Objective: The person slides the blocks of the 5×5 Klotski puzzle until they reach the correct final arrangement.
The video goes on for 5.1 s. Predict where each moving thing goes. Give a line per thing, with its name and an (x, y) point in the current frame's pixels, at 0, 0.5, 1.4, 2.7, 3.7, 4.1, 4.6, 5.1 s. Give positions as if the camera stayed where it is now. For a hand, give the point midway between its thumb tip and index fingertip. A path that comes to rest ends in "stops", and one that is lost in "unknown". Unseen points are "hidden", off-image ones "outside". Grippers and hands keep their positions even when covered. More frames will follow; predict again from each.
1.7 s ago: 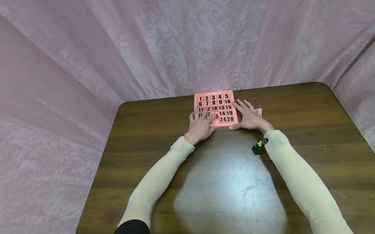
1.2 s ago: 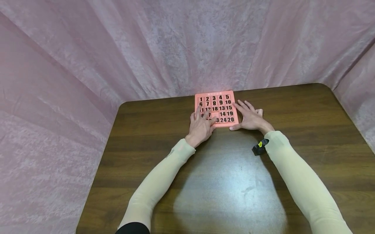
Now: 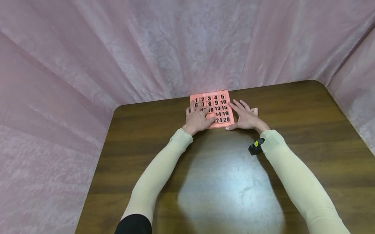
left hand: (210, 111) (210, 113) (211, 117) (215, 110) (221, 114) (221, 114) (219, 113) (215, 113)

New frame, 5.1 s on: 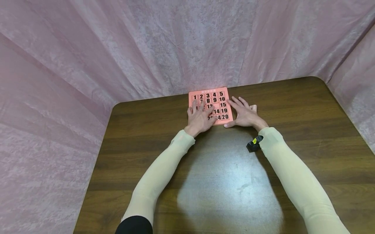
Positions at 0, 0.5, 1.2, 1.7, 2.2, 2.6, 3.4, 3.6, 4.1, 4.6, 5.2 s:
left hand: (214, 111) (212, 111) (212, 111) (216, 105) (218, 104) (218, 107) (219, 110) (220, 112) (219, 114) (218, 113) (211, 112)

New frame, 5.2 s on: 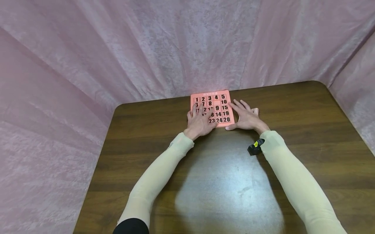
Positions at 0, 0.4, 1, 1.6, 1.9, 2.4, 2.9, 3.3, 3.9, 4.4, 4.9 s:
left hand: (213, 114) (211, 110) (217, 110) (206, 108) (206, 108) (212, 108) (212, 108) (212, 108) (212, 107) (208, 107) (205, 108)

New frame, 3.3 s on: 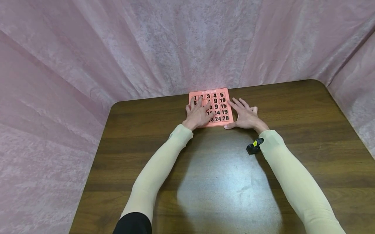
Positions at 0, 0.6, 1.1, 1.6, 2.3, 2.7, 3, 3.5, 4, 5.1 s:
left hand: (211, 107) (211, 106) (207, 106) (203, 106) (212, 105) (216, 105) (212, 104) (209, 105) (217, 111) unknown

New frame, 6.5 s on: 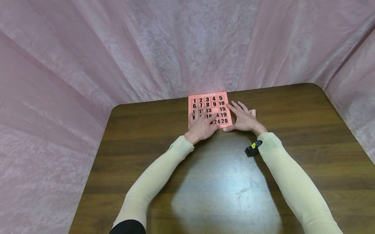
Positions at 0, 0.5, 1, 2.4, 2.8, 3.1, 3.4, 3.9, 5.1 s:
pink number tile 19: (223, 115) (223, 115) (223, 115) (223, 114) (223, 115) (223, 114) (223, 115) (221, 116) (215, 116)

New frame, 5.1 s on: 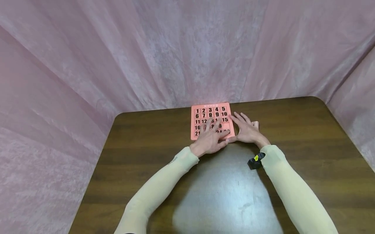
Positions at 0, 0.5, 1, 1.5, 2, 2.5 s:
left hand: (227, 135) (226, 134) (225, 131) (224, 128) (208, 119) (194, 128)

